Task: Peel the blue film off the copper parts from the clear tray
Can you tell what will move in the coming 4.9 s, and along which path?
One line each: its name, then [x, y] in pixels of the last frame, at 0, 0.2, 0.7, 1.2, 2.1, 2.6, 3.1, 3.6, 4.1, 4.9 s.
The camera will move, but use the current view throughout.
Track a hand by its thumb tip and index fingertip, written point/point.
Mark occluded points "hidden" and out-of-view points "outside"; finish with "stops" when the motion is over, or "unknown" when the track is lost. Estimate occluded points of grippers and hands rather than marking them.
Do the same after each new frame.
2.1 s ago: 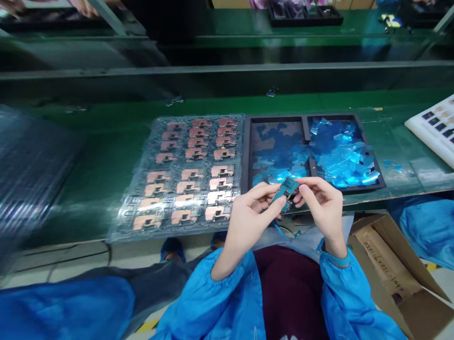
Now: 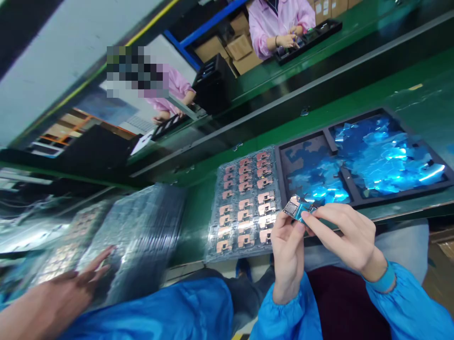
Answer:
copper part with blue film: [298, 209] [287, 210] [269, 219] [265, 224] [270, 222] [273, 221] [276, 231] [279, 225] [287, 221] hidden
left hand: [304, 218]/[299, 209] [295, 220]/[282, 208] [278, 226]/[264, 214] [271, 231]/[256, 217] [271, 230]/[259, 215] [273, 232]/[267, 220] [273, 241]/[267, 228] [277, 236]/[273, 225] [285, 236]/[278, 215] unknown
right hand: [314, 222]/[302, 219] [308, 225]/[294, 222] [290, 231]/[276, 229] [289, 236]/[280, 237] [308, 225]/[291, 236] [313, 228]/[295, 238] [318, 247]/[299, 254] [322, 237]/[301, 244] [316, 234]/[298, 240] [343, 217]/[321, 199]

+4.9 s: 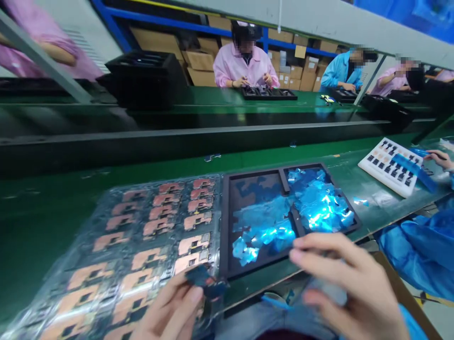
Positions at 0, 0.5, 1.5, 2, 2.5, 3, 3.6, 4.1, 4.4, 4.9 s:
copper part: [293, 144] [295, 143] [281, 146] [215, 264] [234, 273] [246, 270] [247, 276] [241, 274] [228, 272] [177, 280]
blue film piece: hidden hidden hidden hidden hidden hidden hidden [250, 289] [242, 281] [277, 213]
right hand: [304, 278]/[284, 258] [291, 147]/[294, 139] [279, 155]/[281, 132] [231, 280]/[227, 233] [244, 258]/[248, 257] [255, 249]/[252, 259] [260, 268]/[243, 264] [258, 288]/[246, 286] [264, 296]/[248, 299] [273, 218]/[275, 206]

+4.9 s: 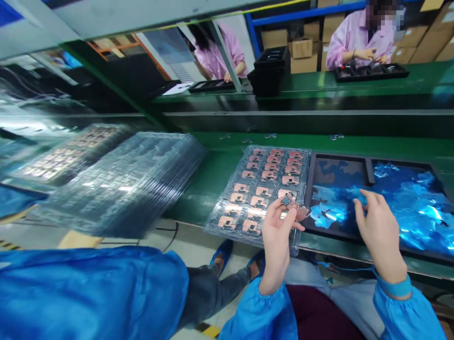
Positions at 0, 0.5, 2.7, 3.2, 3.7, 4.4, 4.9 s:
copper part: [292, 207] [284, 201] hidden hidden hidden hidden hidden
copper part: [336, 137] [336, 137] [336, 137] [351, 128] [323, 111] [321, 218] [331, 224]
blue film piece: [360, 197] [314, 212] hidden hidden hidden hidden hidden
left hand: [295, 206]/[285, 199] [284, 209]/[282, 200] [260, 195]/[267, 183] unknown
right hand: [356, 200]/[359, 191] [321, 225]/[313, 224] unknown

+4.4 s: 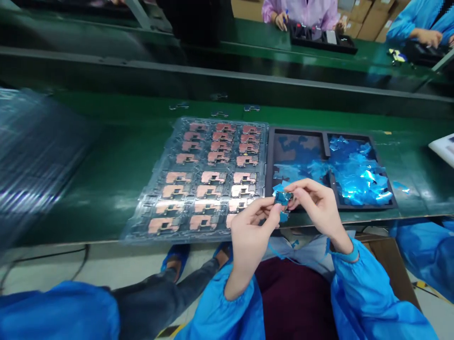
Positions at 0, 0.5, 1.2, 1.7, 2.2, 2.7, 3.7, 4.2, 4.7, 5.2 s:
copper part: [283, 200] [297, 204] [314, 205] [307, 202] [281, 192] [278, 198] [209, 198] [212, 185] hidden hidden
copper part: [252, 108] [252, 108] [252, 108] [252, 108] [252, 108] [252, 108] [252, 108] [252, 108] [280, 135] [318, 173]
left hand: [281, 206]/[280, 204] [287, 209]/[285, 207] [300, 210]/[298, 203] [297, 205]/[294, 202] [276, 192]/[268, 188] [277, 196]/[266, 199] [214, 203]/[220, 196] [217, 192]/[223, 186] unknown
right hand: [287, 194]/[286, 195] [293, 200]/[292, 203] [308, 207]/[302, 198] [305, 222]/[296, 216] [326, 213]/[320, 211] [287, 200]/[287, 200] [298, 205]/[291, 206] [300, 204]/[292, 205] [311, 209]/[303, 208] [326, 173]/[324, 172]

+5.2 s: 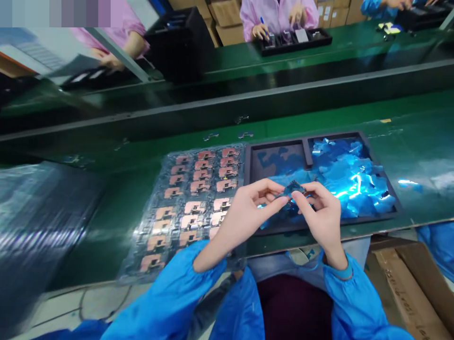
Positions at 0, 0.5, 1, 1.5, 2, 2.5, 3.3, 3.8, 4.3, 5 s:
copper part: [293, 191] [281, 235] [273, 259] [262, 254] [241, 240] [222, 234] [143, 265] [145, 248] hidden hidden
copper part: [245, 135] [245, 135] [245, 135] [245, 135] [245, 135] [245, 135] [245, 135] [245, 135] [280, 128] [287, 210]
left hand: [290, 202]/[285, 197] [282, 224]/[282, 217] [283, 234]/[282, 223] [278, 233]/[275, 220] [262, 215]/[263, 205] [252, 215]/[242, 199] [179, 238]/[186, 237] [180, 236]/[192, 227] [281, 127]/[282, 123] [286, 218]/[285, 216]
right hand: [293, 194]/[294, 191] [308, 205]/[294, 209] [296, 222]/[285, 220] [289, 238]/[277, 243] [294, 249]/[286, 258] [271, 209]/[276, 189] [283, 215]/[273, 216] [285, 218]/[277, 219] [304, 222]/[291, 221] [292, 211]/[291, 211]

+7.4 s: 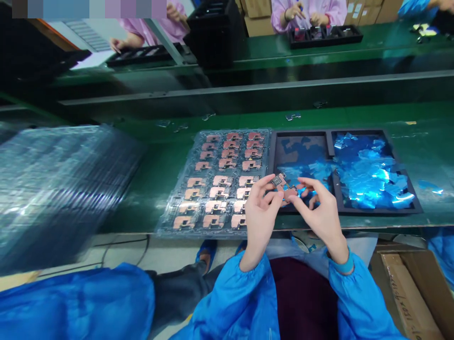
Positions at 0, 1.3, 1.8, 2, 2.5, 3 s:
copper part: [285, 188] [198, 223] hidden hidden hidden hidden
copper part with blue film: [321, 104] [321, 104] [321, 104] [340, 97] [371, 124] [343, 198]
left hand: [283, 190]/[273, 178] [211, 219]/[215, 220] [302, 127]/[303, 127] [337, 104]/[334, 101] [355, 137]/[350, 135] [325, 204]/[321, 204]
right hand: [296, 191]/[298, 182] [298, 200]/[291, 199] [318, 201]/[305, 201] [326, 207]/[315, 203] [368, 180]/[366, 169] [335, 195]/[327, 203]

